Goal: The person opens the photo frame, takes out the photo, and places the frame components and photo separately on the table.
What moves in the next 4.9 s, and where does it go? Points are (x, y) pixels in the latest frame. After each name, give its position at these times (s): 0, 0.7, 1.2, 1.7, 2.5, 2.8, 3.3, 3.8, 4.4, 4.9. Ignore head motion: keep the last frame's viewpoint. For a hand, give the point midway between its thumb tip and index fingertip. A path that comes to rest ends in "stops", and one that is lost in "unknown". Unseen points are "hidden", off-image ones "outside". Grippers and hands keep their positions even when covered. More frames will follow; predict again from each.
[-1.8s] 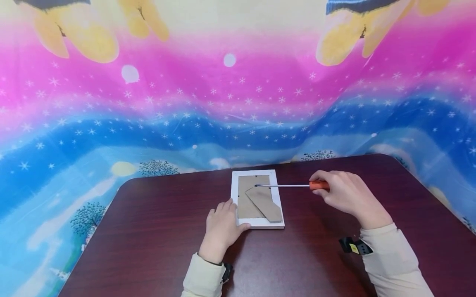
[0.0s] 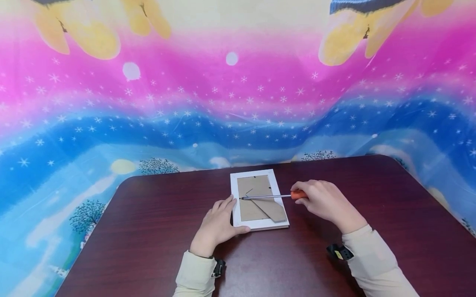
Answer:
orange-handled screwdriver: (283, 196) (282, 194) (281, 187) (273, 181) (255, 180) (268, 178) (276, 181) (265, 176) (247, 179) (248, 178)
right hand: (297, 197) (296, 194) (294, 185) (288, 178) (269, 174) (281, 173) (290, 178) (277, 170) (255, 172) (256, 170)

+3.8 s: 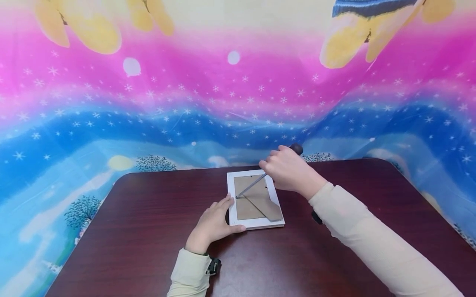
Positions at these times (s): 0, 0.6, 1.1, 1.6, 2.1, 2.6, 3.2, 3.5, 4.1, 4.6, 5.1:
orange-handled screwdriver: (263, 177) (246, 179) (246, 178) (269, 176) (270, 177) (253, 177) (240, 150) (244, 178) (252, 176) (258, 174) (243, 181)
right hand: (276, 170) (254, 172) (255, 170) (282, 174) (282, 175) (272, 173) (236, 174) (254, 171) unknown

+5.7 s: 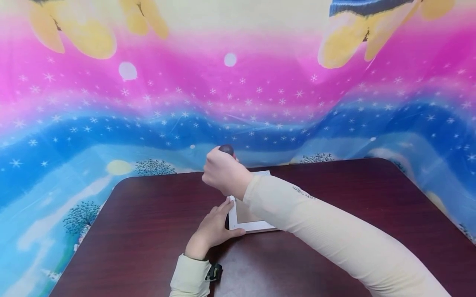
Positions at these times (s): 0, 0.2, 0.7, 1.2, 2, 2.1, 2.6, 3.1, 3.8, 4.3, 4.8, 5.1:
white photo frame with cardboard back: (245, 211) (246, 211) (254, 201) (254, 200) (254, 200) (254, 200) (254, 200) (254, 200) (253, 200) (253, 201) stops
orange-handled screwdriver: (227, 151) (231, 150) (253, 173) (258, 171) (272, 177) (274, 178) (284, 183) (291, 184) (296, 186) stops
right hand: (227, 172) (230, 173) (265, 167) (270, 167) unknown

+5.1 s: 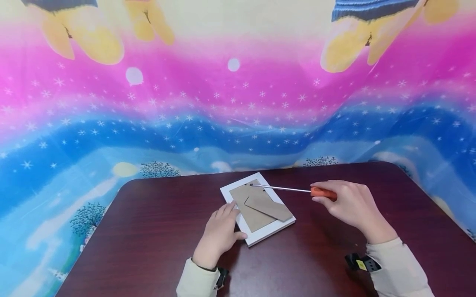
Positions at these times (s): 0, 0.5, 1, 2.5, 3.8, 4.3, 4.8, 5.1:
left hand: (245, 224) (244, 222) (246, 224) (233, 212) (231, 213) (235, 218) (233, 221) (232, 214)
right hand: (317, 193) (315, 194) (313, 195) (311, 197) (311, 197) (311, 197) (311, 198) (308, 199)

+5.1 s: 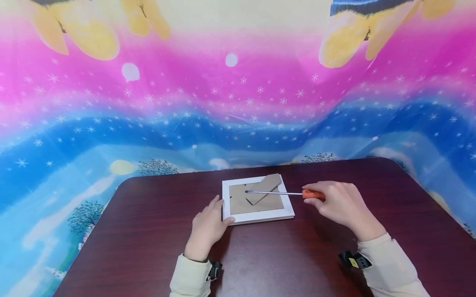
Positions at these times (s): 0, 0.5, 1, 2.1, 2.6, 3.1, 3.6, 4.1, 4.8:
orange-handled screwdriver: (293, 194) (283, 197) (277, 200) (272, 201) (272, 196) (267, 186) (252, 181) (244, 185) (259, 176)
right hand: (306, 196) (296, 199) (290, 202) (284, 205) (283, 199) (286, 185) (272, 180) (263, 183) (276, 171)

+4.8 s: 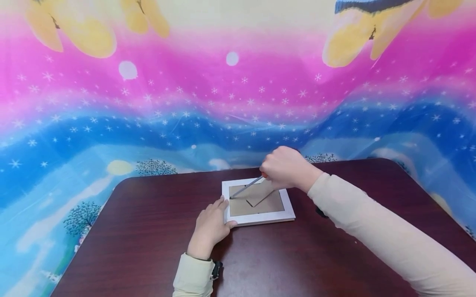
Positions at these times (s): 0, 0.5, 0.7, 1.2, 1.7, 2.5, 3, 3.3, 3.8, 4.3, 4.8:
white photo frame with cardboard back: (256, 201) (257, 199) (257, 199) (254, 202) (243, 209) (250, 205) (256, 199) (256, 199) (257, 199) (256, 199) hidden
orange-handled screwdriver: (260, 178) (244, 180) (240, 181) (238, 145) (216, 148) (229, 145) (244, 178) (257, 177) (267, 186) (271, 192) (276, 194)
right hand: (278, 173) (259, 174) (253, 174) (235, 174) (217, 174) (227, 173) (258, 173) (271, 174) (284, 187) (285, 192) (286, 195)

